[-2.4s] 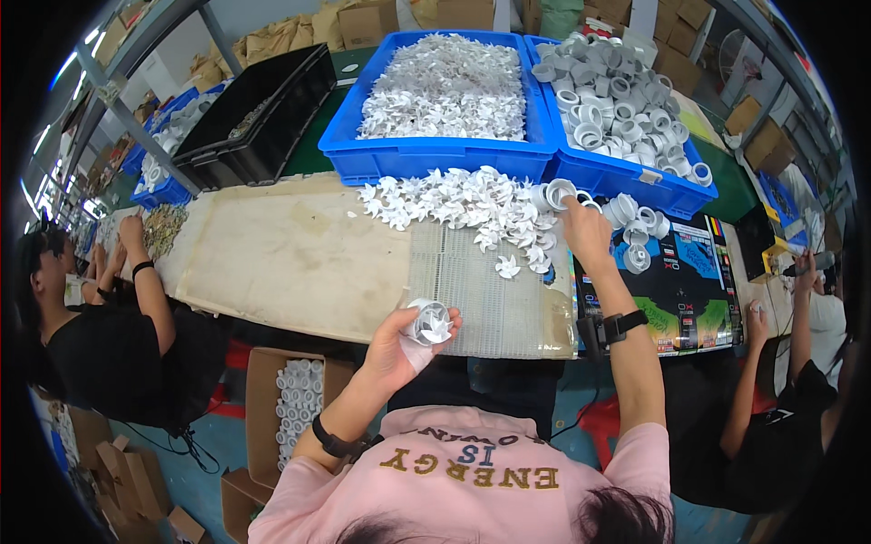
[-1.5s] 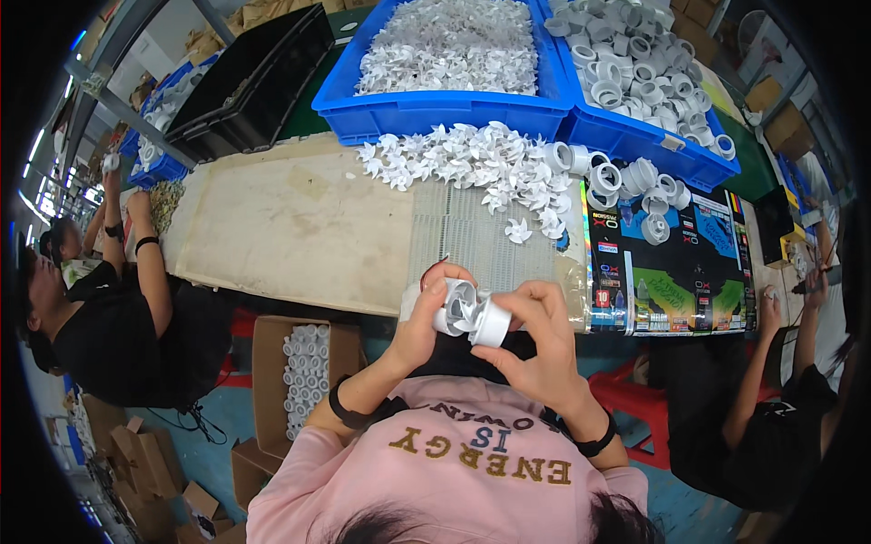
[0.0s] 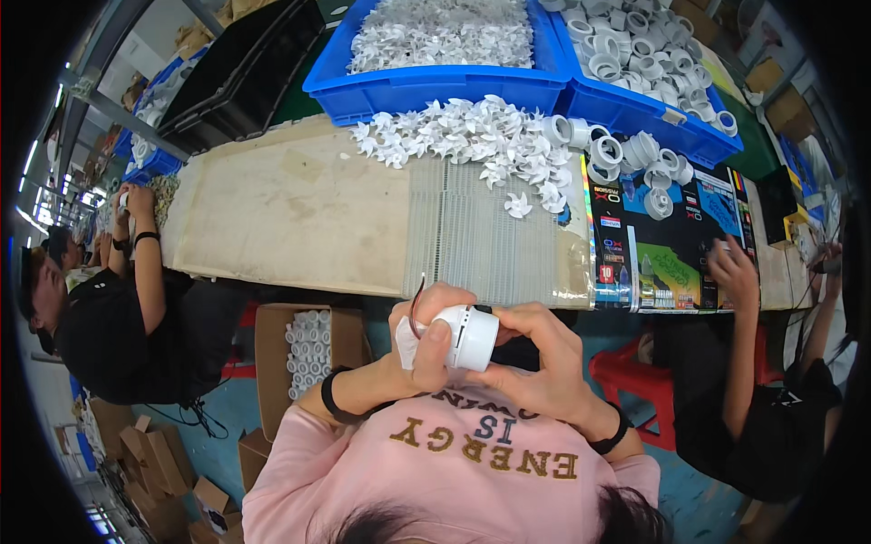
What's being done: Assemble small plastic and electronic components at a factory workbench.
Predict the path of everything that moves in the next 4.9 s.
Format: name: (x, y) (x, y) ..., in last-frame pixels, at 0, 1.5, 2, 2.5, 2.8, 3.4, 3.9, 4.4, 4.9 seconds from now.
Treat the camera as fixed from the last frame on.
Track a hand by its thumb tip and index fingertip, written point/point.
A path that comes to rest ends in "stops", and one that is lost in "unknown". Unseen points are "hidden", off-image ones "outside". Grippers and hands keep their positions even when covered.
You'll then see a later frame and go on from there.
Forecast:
white wired motor housing with impeller: (448, 336) (406, 266) (337, 229) (252, 212) (252, 212) hidden hidden hidden hidden
white plastic ring cap: (476, 340) (424, 250) (351, 220) (292, 220) (257, 221) hidden hidden hidden hidden
white wired motor housing: hidden (680, 227) (680, 227) (675, 225) (678, 226) (617, 250) (516, 307) (517, 300) (512, 294)
small white plastic impeller: (517, 205) (517, 205) (517, 205) (517, 205) (517, 205) (480, 257) (476, 294) stops
left hand: (443, 324)/(467, 304) (403, 220)/(423, 228) (317, 198)/(329, 199) (289, 155)/(266, 148) (495, 204)/(497, 184) (496, 228)/(489, 247) (483, 257)/(482, 276) (476, 251)/(499, 248) (479, 264)/(509, 248)
right hand: (474, 371)/(496, 313) (452, 317)/(477, 260) (621, 260)/(634, 241) (661, 223)/(690, 220) (662, 221)/(686, 220) (595, 259)/(626, 230) (484, 336)/(514, 274) (483, 334)/(507, 272) (482, 320)/(511, 265)

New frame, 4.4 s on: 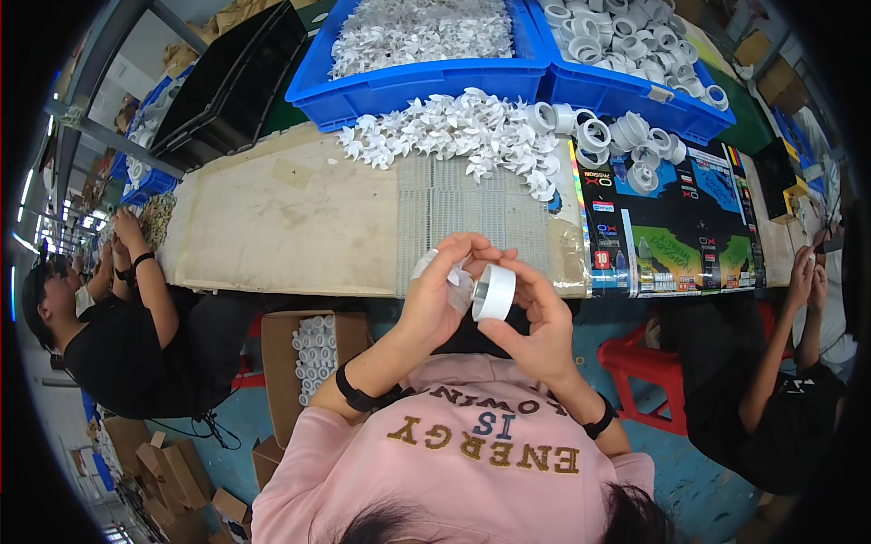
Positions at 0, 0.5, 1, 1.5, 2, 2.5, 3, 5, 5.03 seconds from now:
white wired motor housing: (494, 292) (489, 286) (481, 297) (480, 277) (449, 269) (433, 261) (464, 250) (440, 320) (439, 322)
small white plastic impeller: (460, 287) (458, 292) (456, 296) (449, 285) (442, 274) (442, 280) (476, 260) hidden hidden
white plastic ring cap: (593, 135) (593, 135) (593, 135) (593, 135) (593, 135) (545, 198) (495, 266) (469, 324) (469, 325)
left hand: (463, 246)/(487, 241) (465, 258)/(496, 240) (449, 262)/(494, 250) (455, 271)/(477, 229) (459, 290)/(460, 242) (425, 230)/(465, 236) (438, 231)/(478, 225) (446, 310)/(460, 292) (446, 311)/(460, 294)
right hand: (474, 329)/(495, 265) (473, 314)/(499, 257) (465, 328)/(497, 266) (476, 288)/(479, 266) (552, 180)/(555, 167) (546, 221)/(550, 219) (492, 297)/(510, 282) (468, 365)/(492, 298) (468, 366)/(491, 300)

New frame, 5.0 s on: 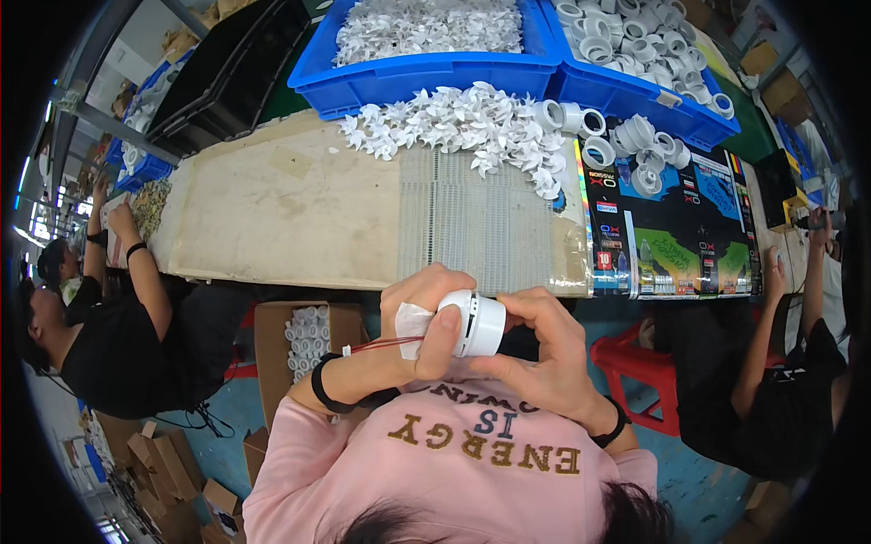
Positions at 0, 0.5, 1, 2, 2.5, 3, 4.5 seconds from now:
white wired motor housing: (456, 322) (459, 329) (459, 276) (436, 271) (265, 220) (237, 225) hidden
white plastic ring cap: (486, 326) (488, 333) (485, 276) (453, 258) (311, 240) (242, 232) hidden
white wired motor housing: hidden hidden hidden hidden (671, 196) (663, 198) (492, 287)
left hand: (457, 309)/(469, 291) (459, 313)/(469, 300) (445, 243)/(477, 249) (430, 226)/(457, 241) (266, 188)/(259, 196) (405, 169)/(397, 153) (466, 260)/(484, 257)
right hand: (475, 364)/(500, 299) (476, 368)/(501, 307) (469, 316)/(503, 257) (445, 326)/(479, 256) (607, 248)/(625, 222) (652, 208)/(674, 182) (484, 322)/(504, 259)

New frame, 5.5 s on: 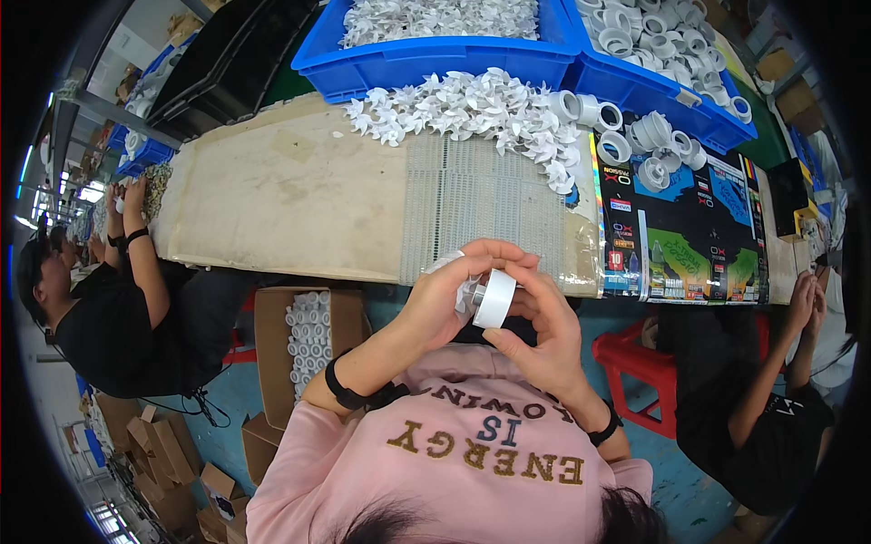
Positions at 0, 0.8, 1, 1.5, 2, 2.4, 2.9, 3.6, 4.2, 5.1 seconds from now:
white wired motor housing: (495, 299) (459, 292) (470, 298) (475, 290) (466, 256) (465, 269) (465, 279) (455, 269) (463, 287) (417, 259)
small white plastic impeller: (467, 295) (436, 300) (468, 317) (480, 297) (486, 252) (474, 268) hidden hidden hidden hidden
white plastic ring cap: hidden hidden hidden (644, 136) (490, 289) (500, 270) (492, 281) (481, 265) (471, 266) (433, 241)
left hand: (486, 253)/(520, 252) (436, 257)/(484, 276) (449, 286)/(459, 286) (455, 255)/(491, 268) (467, 246)/(475, 234) (452, 232)/(475, 248) (463, 251)/(480, 260) (450, 239)/(475, 242) (440, 232)/(475, 240) (418, 218)/(446, 217)
right hand: (486, 335)/(509, 267) (551, 249)/(557, 200) (627, 166)/(638, 146) (643, 143)/(638, 145) (511, 276)/(509, 260) (489, 301)/(518, 253) (487, 304)/(501, 272) (469, 303)/(492, 265) (463, 309)/(492, 249) (454, 297)/(479, 237)

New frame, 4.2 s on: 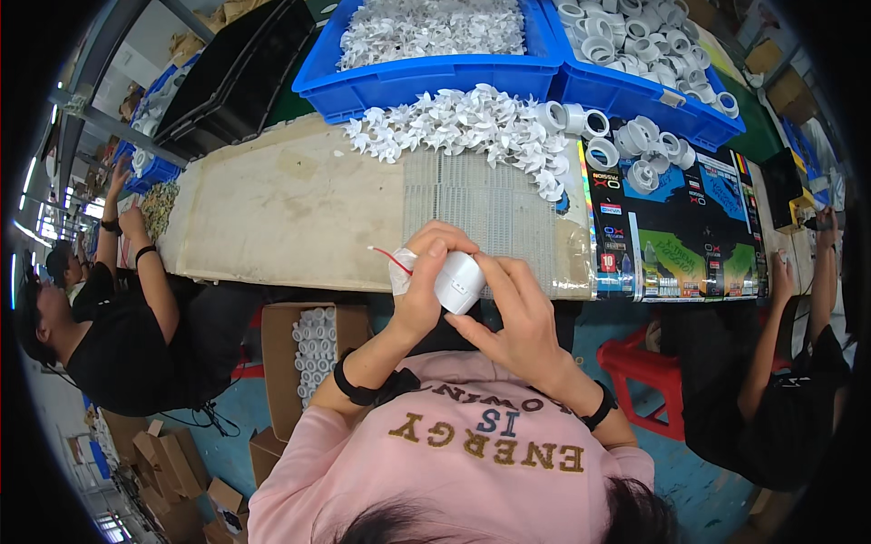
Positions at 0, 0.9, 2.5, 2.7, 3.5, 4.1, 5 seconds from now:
white wired motor housing: (455, 290) (416, 269) hidden hidden hidden hidden hidden
white plastic ring cap: (464, 272) (431, 252) hidden hidden hidden hidden hidden
left hand: (434, 241)/(468, 248) (416, 230)/(442, 229) (159, 163)/(159, 158) (143, 159)/(143, 155) (135, 148)/(131, 128) (491, 212)/(492, 184) (529, 198)/(532, 180)

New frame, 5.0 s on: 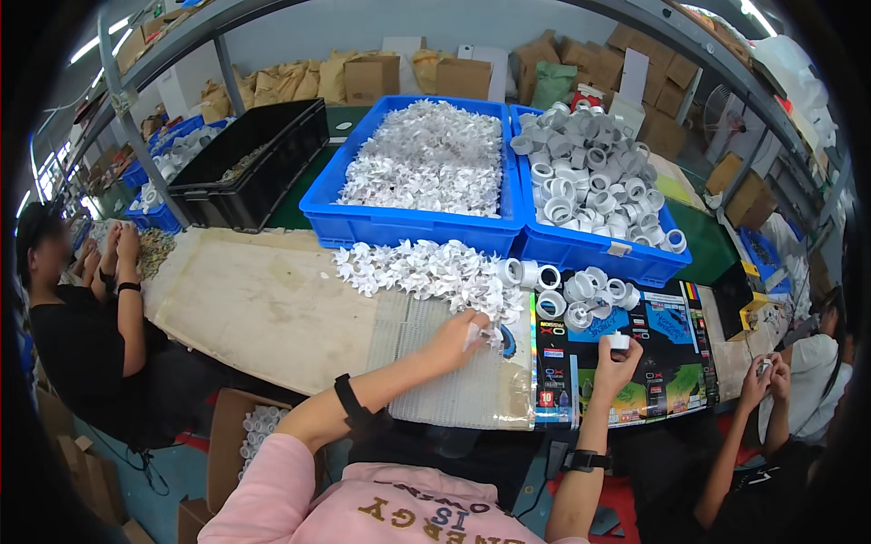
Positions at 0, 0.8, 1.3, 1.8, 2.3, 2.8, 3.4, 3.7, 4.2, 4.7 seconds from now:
white wired motor housing: (616, 344) (453, 396) (429, 402) (430, 401) (428, 402) (424, 408) (416, 422) (414, 407) (406, 385) (425, 396)
small white plastic impeller: (487, 335) (419, 397) (417, 411) (419, 414) (421, 416) (420, 422) (406, 420) (401, 418) (419, 393) (444, 407)
white plastic ring cap: (550, 305) (550, 305) (550, 305) (550, 305) (550, 305) (550, 305) (550, 305) (550, 305) (510, 376) (461, 409)
left hand: (483, 340)/(488, 325) (429, 377)/(429, 382) (428, 377)/(437, 393) (427, 381)/(456, 375) (428, 386)/(457, 379) (429, 389)/(458, 383) (424, 401)/(456, 398) (413, 401)/(427, 397) (409, 360)/(431, 371) (438, 387)/(450, 386)
right hand: (605, 339)/(625, 339) (454, 434)/(481, 385) (425, 440)/(453, 394) (428, 441)/(456, 393) (429, 443)/(456, 395) (427, 449)/(455, 399) (419, 455)/(437, 407) (496, 365)/(509, 341) (499, 382)/(512, 382) (452, 429)/(474, 393)

